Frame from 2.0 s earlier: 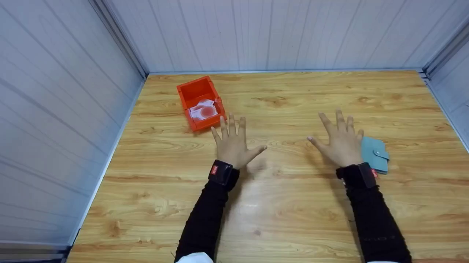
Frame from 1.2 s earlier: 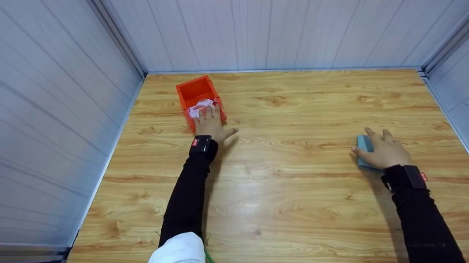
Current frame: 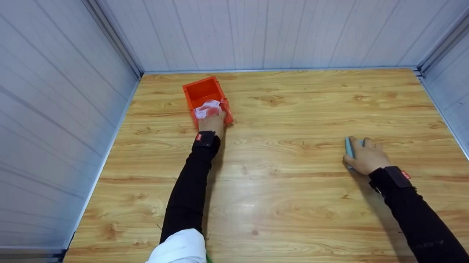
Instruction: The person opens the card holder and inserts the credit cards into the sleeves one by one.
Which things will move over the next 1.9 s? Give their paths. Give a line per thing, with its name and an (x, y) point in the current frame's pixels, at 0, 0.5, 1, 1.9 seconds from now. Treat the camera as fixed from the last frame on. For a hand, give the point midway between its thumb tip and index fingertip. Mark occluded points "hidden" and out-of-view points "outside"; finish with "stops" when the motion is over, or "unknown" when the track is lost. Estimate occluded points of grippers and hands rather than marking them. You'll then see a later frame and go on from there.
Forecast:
red plastic bin: (207, 102) (228, 103) (247, 104) (275, 108)
light blue card holder: (355, 152) (333, 156) (306, 160) (282, 167)
white and red credit card: (208, 112) (228, 113) (246, 114) (273, 117)
left hand: (221, 118) (239, 121) (257, 123) (283, 128)
right hand: (345, 145) (323, 149) (296, 153) (274, 165)

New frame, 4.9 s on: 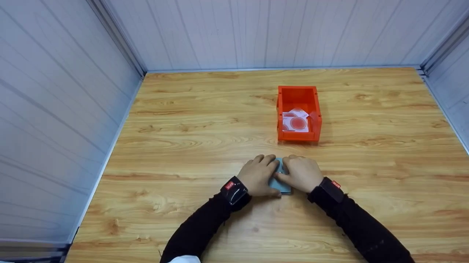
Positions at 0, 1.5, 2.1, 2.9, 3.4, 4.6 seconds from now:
light blue card holder: (280, 177) (277, 170) (277, 170) (278, 170) (280, 168) (267, 167)
left hand: (278, 177) (274, 170) (274, 169) (281, 172) (285, 173) (250, 164)
right hand: (279, 173) (290, 159) (302, 163) (297, 167) stops

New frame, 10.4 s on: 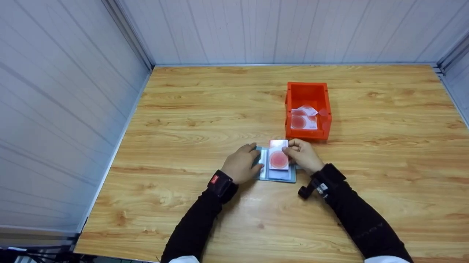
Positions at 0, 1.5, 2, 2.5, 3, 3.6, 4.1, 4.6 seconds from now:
white and red credit card: (278, 155) (264, 150) (259, 155) (261, 160) (262, 159) (264, 162) (271, 163) (274, 163)
left hand: (259, 156) (257, 141) (251, 145) (254, 149) (255, 150) (257, 153) (263, 157) (264, 160)
right hand: (282, 148) (275, 154) (280, 162) stops

